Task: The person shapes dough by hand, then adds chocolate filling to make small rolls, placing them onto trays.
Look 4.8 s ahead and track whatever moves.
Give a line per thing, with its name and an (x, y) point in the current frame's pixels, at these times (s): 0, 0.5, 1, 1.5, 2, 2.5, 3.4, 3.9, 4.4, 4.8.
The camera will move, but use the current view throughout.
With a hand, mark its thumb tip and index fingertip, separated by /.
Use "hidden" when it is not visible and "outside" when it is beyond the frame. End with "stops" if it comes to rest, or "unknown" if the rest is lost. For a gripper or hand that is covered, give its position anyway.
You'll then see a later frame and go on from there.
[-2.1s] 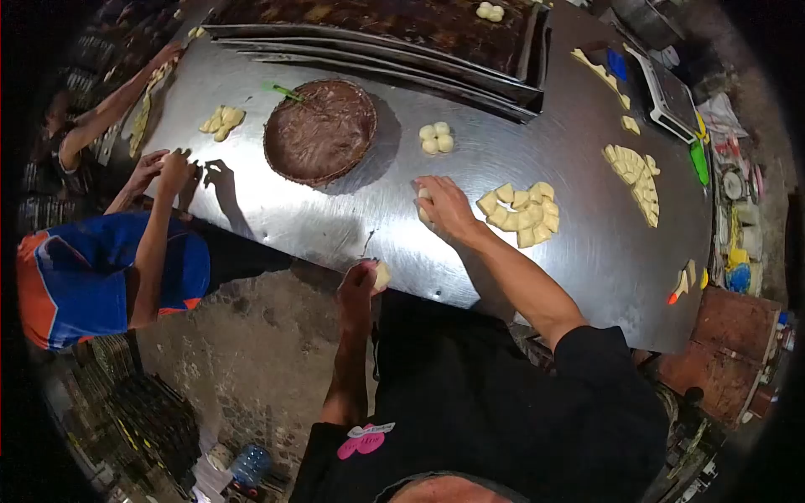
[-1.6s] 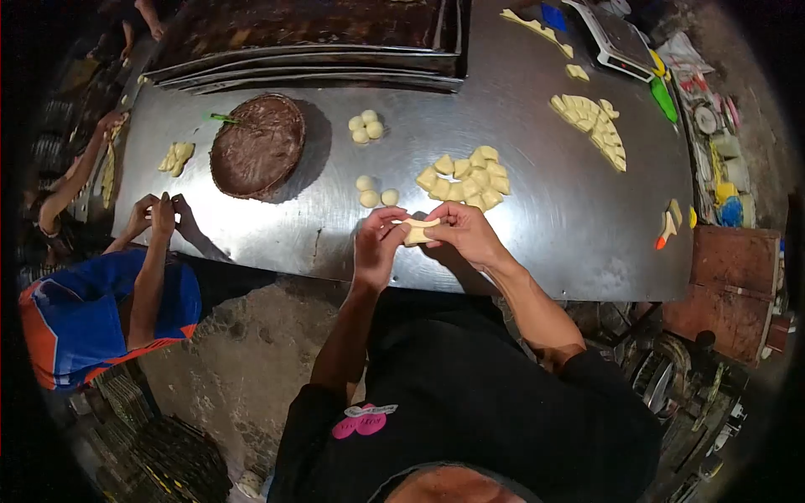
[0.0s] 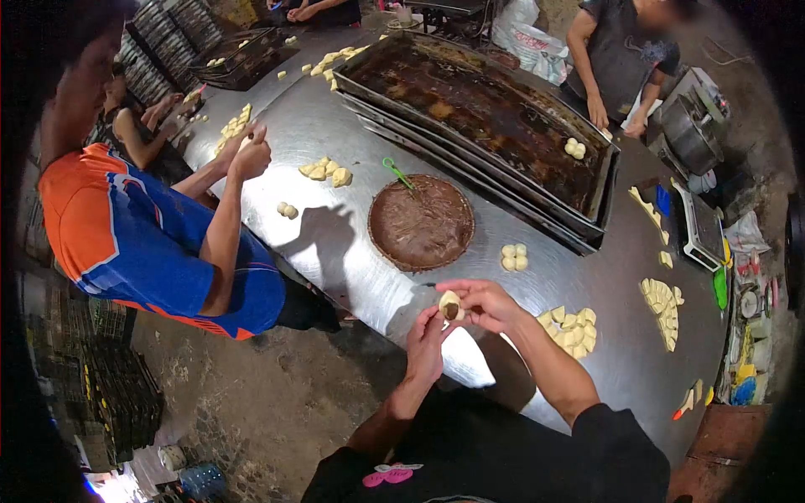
round dough ball: (498, 304) (498, 304) (498, 304) (498, 304) (498, 304) (498, 304) (502, 307) (533, 364) (535, 375) (559, 299)
round dough ball: (498, 318) (498, 318) (498, 318) (498, 318) (498, 318) (498, 318) (500, 320) (532, 373) (537, 380) (537, 380)
round dough ball: (513, 324) (513, 324) (513, 324) (513, 324) (513, 324) (513, 324) (511, 324) (538, 380) (540, 387) hidden
pale dough piece: (450, 307) (506, 355) (515, 371) (573, 391) (572, 402) (603, 375) (516, 310) (547, 368) (550, 379) hidden
pale dough piece: hidden hidden hidden (547, 316) (506, 362) (494, 360) stops
left hand: (436, 313)/(442, 305) (492, 356)/(494, 345) (515, 374)/(518, 364) (543, 317)/(544, 307) (505, 357)/(505, 346) (477, 339)/(474, 325) (500, 325)/(518, 289) (529, 382)/(556, 348) (525, 372)/(543, 346) (504, 366)/(502, 362)
right hand: (459, 306)/(439, 290) (521, 366)/(519, 350) (527, 383)/(532, 377) (573, 399)/(577, 390) (566, 402)/(567, 399) (602, 371)/(603, 369) (514, 331)/(522, 293) (540, 386)/(563, 354) (536, 389)/(555, 363) (534, 394)/(535, 379)

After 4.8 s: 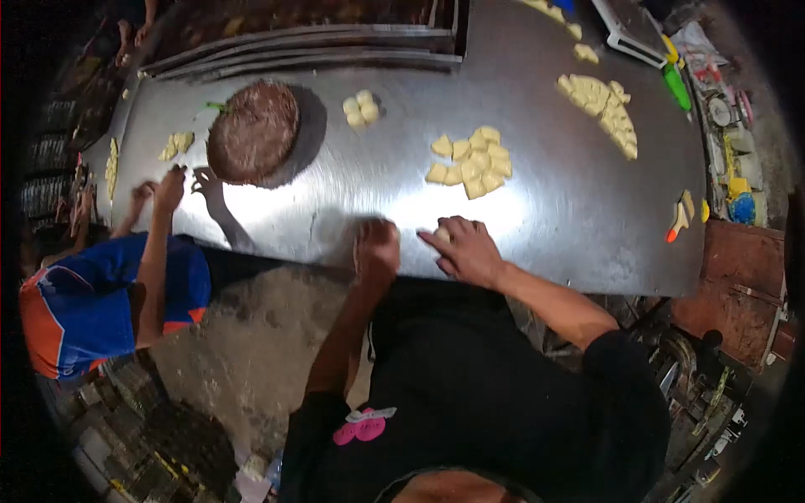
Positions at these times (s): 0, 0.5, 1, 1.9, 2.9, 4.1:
round dough ball: (421, 130) (396, 17) (369, 11) (375, 9) stops
round dough ball: (443, 235) (385, 25) (379, 22) (370, 18) stops
pale dough piece: (387, 236) (299, 236) (301, 256) (375, 199) (257, 168) (326, 211)
left hand: (394, 233)/(390, 229) (291, 236)/(296, 226) (291, 250)/(288, 236) (375, 217)/(368, 194) (259, 246)/(257, 234) (316, 215)/(324, 196)
right hand: (444, 255)/(432, 237) (378, 19)/(379, 10) (339, 12)/outside (383, 194)/(385, 174) (254, 167)/(246, 167) (331, 213)/(327, 203)

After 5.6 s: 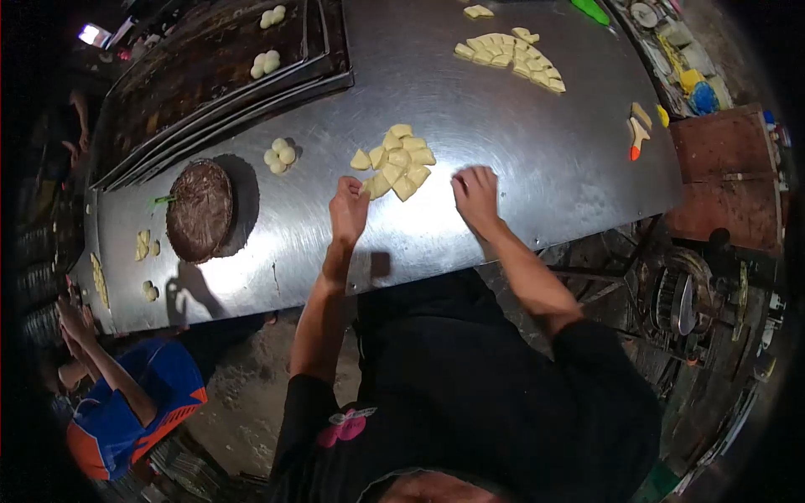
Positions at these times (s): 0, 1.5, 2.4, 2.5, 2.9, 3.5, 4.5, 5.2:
pale dough piece: (468, 186) (314, 192) stops
pale dough piece: (366, 189) (293, 252) (235, 233) (203, 221) (207, 221) (215, 266) (269, 282) (268, 255)
left hand: (364, 191)/(357, 185) (295, 252)/(301, 243) (283, 274)/(262, 257) (270, 286)/(256, 270) (243, 317)/(235, 307) (228, 276)/(229, 266) (275, 277)/(273, 265) (280, 254)/(285, 239)
right hand: (458, 180)/(457, 179) (305, 227)/(296, 212) (246, 235)/(237, 208) (222, 213)/(199, 198) (216, 210)/(207, 218) (220, 246)/(216, 252) (271, 270)/(267, 265) (285, 251)/(280, 247)

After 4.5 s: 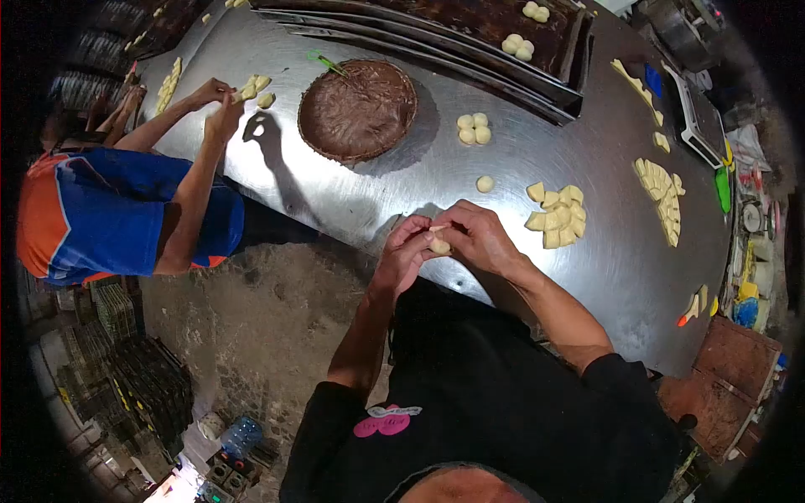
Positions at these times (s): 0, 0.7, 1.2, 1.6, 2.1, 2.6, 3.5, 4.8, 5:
pale dough piece: (439, 244) (452, 224) (565, 284) (587, 287) (579, 267) (504, 194) stops
pale dough piece: (536, 221) (536, 221) (536, 221) (520, 232) (462, 232) (415, 234) (515, 239) (383, 177) (427, 204)
left hand: (429, 237)/(432, 224) (451, 222)/(462, 212) (535, 225)/(531, 210) (527, 238)/(524, 225) (465, 232)/(465, 221) (413, 229)/(416, 227) (507, 245)/(511, 229) (368, 196)/(374, 182) (403, 213)/(405, 204)
right hand: (444, 233)/(440, 225) (472, 228)/(475, 222) (566, 313)/(570, 299) (585, 281)/(586, 280) (581, 264)/(581, 262) (505, 202)/(512, 176) (536, 238)/(529, 213) (384, 175)/(363, 161) (441, 203)/(423, 184)

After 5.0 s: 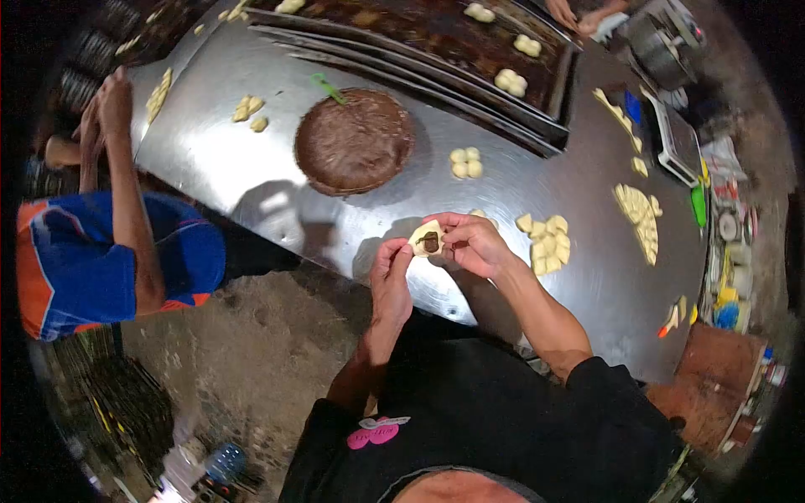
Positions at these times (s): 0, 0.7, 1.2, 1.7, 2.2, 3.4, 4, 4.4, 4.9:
pale dough piece: (428, 239) (448, 283) (421, 261) (561, 296) (561, 322) (557, 287) (478, 200) stops
pale dough piece: (525, 223) (525, 223) (525, 223) (525, 223) (513, 248) (427, 256) (454, 263) (516, 280) (423, 178)
left hand: (406, 248)/(407, 239) (439, 280)/(443, 267) (418, 264)/(424, 249) (540, 261)/(542, 240) (519, 254)/(517, 248) (433, 258)/(429, 243) (454, 263)/(453, 253) (507, 273)/(517, 266) (427, 284)/(422, 259)
right hand: (444, 239)/(425, 220) (454, 283)/(453, 273) (435, 264)/(438, 258) (558, 309)/(562, 307) (558, 316)/(559, 314) (559, 287)/(574, 270) (476, 250)/(473, 232) (535, 279)/(528, 267) (431, 189)/(420, 158)

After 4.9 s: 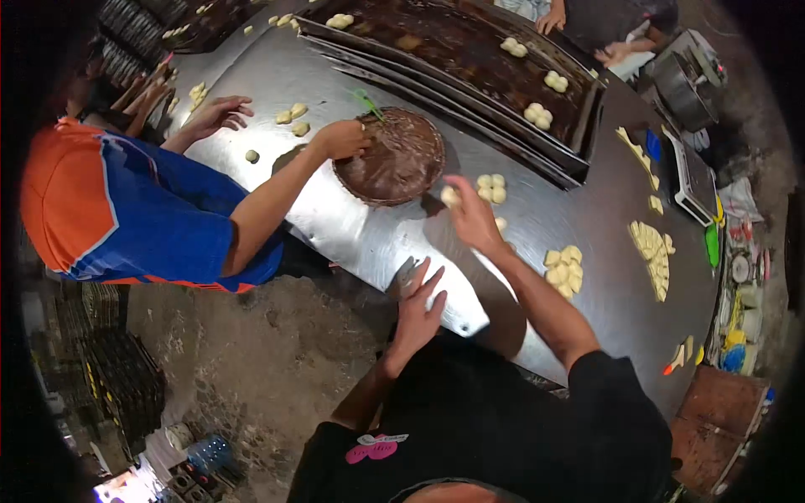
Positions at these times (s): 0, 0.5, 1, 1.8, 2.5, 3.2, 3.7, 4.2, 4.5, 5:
pale dough piece: (450, 196) (411, 180) (432, 236) (469, 279) (516, 300) (572, 353) (583, 321) (564, 338) (557, 274) (517, 237)
pale dough piece: hidden hidden hidden (556, 277) (556, 277) (548, 291) (485, 302) stops
left hand: (444, 294)/(442, 270) (344, 286)/(346, 278) (418, 244)/(422, 239) (459, 278)/(466, 268) (513, 301)/(520, 295) (540, 295)/(533, 297) (487, 301)/(482, 290) (492, 222)/(491, 207) (507, 231)/(523, 210) (497, 251)/(526, 215)
right hand: (457, 206)/(450, 176) (418, 184)/(405, 176) (441, 237)/(424, 222) (480, 277)/(480, 267) (525, 311)/(530, 307) (564, 346)/(565, 345) (582, 315)/(583, 315) (560, 338)/(565, 330) (556, 275)/(573, 258) (506, 254)/(526, 218)

